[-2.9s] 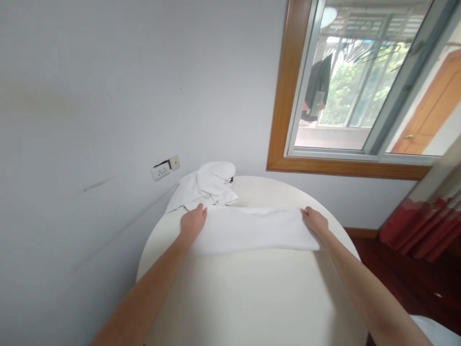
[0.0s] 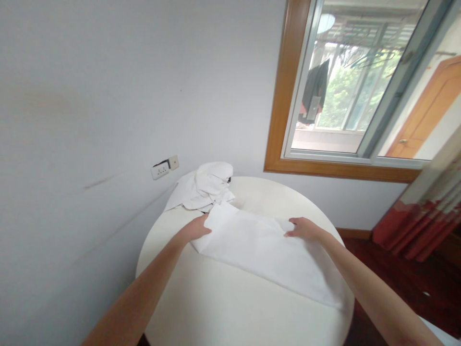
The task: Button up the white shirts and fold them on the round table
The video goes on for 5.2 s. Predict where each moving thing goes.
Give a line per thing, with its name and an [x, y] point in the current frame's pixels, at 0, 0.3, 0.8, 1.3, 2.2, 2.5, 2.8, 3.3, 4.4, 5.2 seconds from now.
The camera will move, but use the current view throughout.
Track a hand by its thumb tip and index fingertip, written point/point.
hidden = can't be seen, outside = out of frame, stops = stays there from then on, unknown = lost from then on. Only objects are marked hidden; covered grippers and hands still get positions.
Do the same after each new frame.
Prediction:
folded white shirt: [261, 246] [292, 249] [305, 229] [312, 223] [313, 224] [314, 225] hidden hidden [295, 201] [301, 204]
left hand: [209, 231]/[212, 219] [247, 196]/[250, 191] [252, 210]/[252, 200] [239, 231]/[241, 221] [238, 233]/[242, 222] [238, 233]/[241, 223] [238, 233]/[241, 223] [239, 232]/[242, 223] [238, 234]/[242, 225] [216, 206]/[216, 200]
right hand: [287, 236]/[288, 224] [312, 235]/[313, 228] [310, 225]/[312, 214] [290, 218]/[294, 211] [285, 221]/[291, 211] [284, 224]/[290, 213] unknown

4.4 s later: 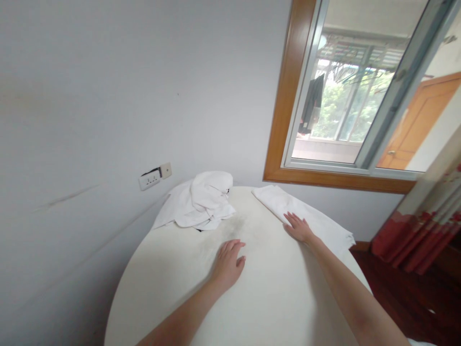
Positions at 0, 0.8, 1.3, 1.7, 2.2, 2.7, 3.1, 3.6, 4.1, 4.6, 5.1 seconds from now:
white long-sleeved shirt: [202, 190] [202, 190] [203, 188] [189, 160] [208, 126] [261, 341] [253, 314] [248, 313] [251, 322] [255, 331] [266, 315]
left hand: [241, 258]/[245, 246] [216, 224]/[216, 216] [200, 194]/[196, 198] [173, 118]/[177, 124] [181, 10]/[211, 26] [274, 244]/[278, 241] [244, 246]/[250, 232] [253, 253]/[248, 236] [250, 254]/[258, 247] [253, 253]/[259, 248] [263, 217]/[259, 213]
right hand: [285, 225]/[285, 215] [290, 230]/[291, 221] [289, 231]/[291, 223] [290, 231]/[291, 223] [292, 210]/[284, 204] unknown

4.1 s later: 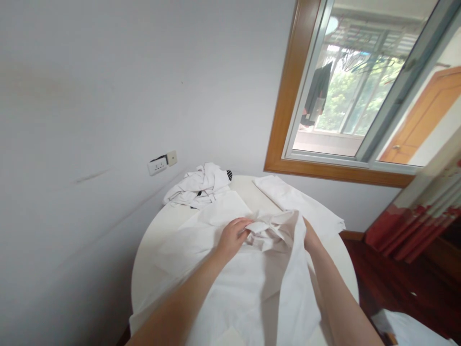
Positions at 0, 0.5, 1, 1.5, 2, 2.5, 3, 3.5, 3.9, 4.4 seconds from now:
white long-sleeved shirt: [246, 279] [249, 281] [257, 266] [256, 228] [263, 208] [271, 149] [296, 93] [280, 175] [251, 260] [243, 279]
left hand: [248, 230]/[255, 224] [250, 228]/[256, 225] [260, 197]/[256, 195] [244, 130]/[244, 140] [232, 156]/[229, 151] [243, 19]/[204, 5] unknown
right hand: [290, 216]/[287, 211] [274, 229]/[268, 220] [300, 172]/[301, 182] [320, 124]/[329, 142] [352, 90]/[372, 104] outside/[416, 36] unknown

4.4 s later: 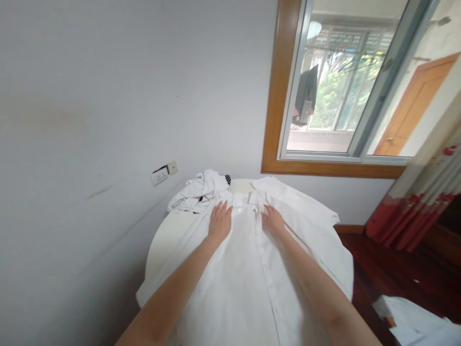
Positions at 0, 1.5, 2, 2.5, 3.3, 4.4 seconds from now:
white long-sleeved shirt: [246, 274] [239, 278] [238, 273] [241, 277] [239, 287] [244, 292]
left hand: [230, 217]/[232, 207] [202, 226]/[198, 226] unknown
right hand: [264, 215]/[265, 206] [239, 222]/[244, 226] [252, 205]/[252, 208] [244, 221]/[252, 211] [242, 240]/[240, 229] [238, 256]/[235, 229]

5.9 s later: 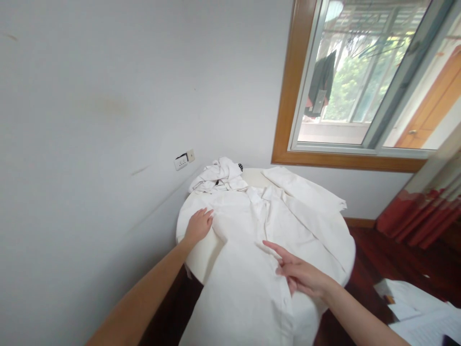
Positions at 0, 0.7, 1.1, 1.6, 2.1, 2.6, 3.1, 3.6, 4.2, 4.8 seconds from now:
white long-sleeved shirt: [263, 258] [262, 259] [262, 255] [264, 249] [266, 252] [266, 246] [265, 247] [260, 246] stops
left hand: [211, 217]/[212, 210] [211, 217]/[212, 210] [210, 217]/[212, 209] [224, 224]/[223, 223] [219, 243]/[214, 238] [219, 248]/[217, 234] [231, 228]/[234, 220] [235, 227]/[237, 216] [246, 208]/[246, 201] [259, 210]/[262, 204]
right hand: [279, 272]/[265, 243] [256, 215]/[261, 203] [260, 208]/[260, 198] [262, 210]/[261, 198] [259, 201]/[261, 199] [262, 187]/[262, 187] [256, 207]/[253, 200] unknown

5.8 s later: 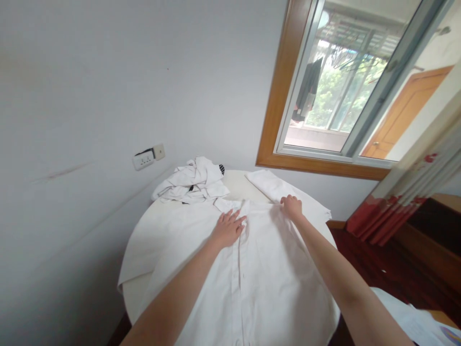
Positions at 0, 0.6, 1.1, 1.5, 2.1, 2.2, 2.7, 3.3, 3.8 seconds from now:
white long-sleeved shirt: [243, 271] [239, 269] [239, 269] [239, 269] [239, 263] stops
left hand: [243, 226]/[246, 218] [240, 225]/[242, 214] [235, 227]/[234, 216] [234, 222]/[234, 216] [232, 223]/[233, 216] [231, 223]/[233, 216] [230, 216]/[233, 213] [234, 215]/[235, 213] [235, 213]/[234, 214]
right hand: [281, 206]/[281, 204] [251, 214]/[257, 207] [255, 215]/[261, 207] [261, 213]/[258, 209] [245, 217]/[242, 213] [246, 217]/[243, 213] [248, 210]/[245, 208] [244, 215]/[239, 212] [245, 214]/[239, 211]

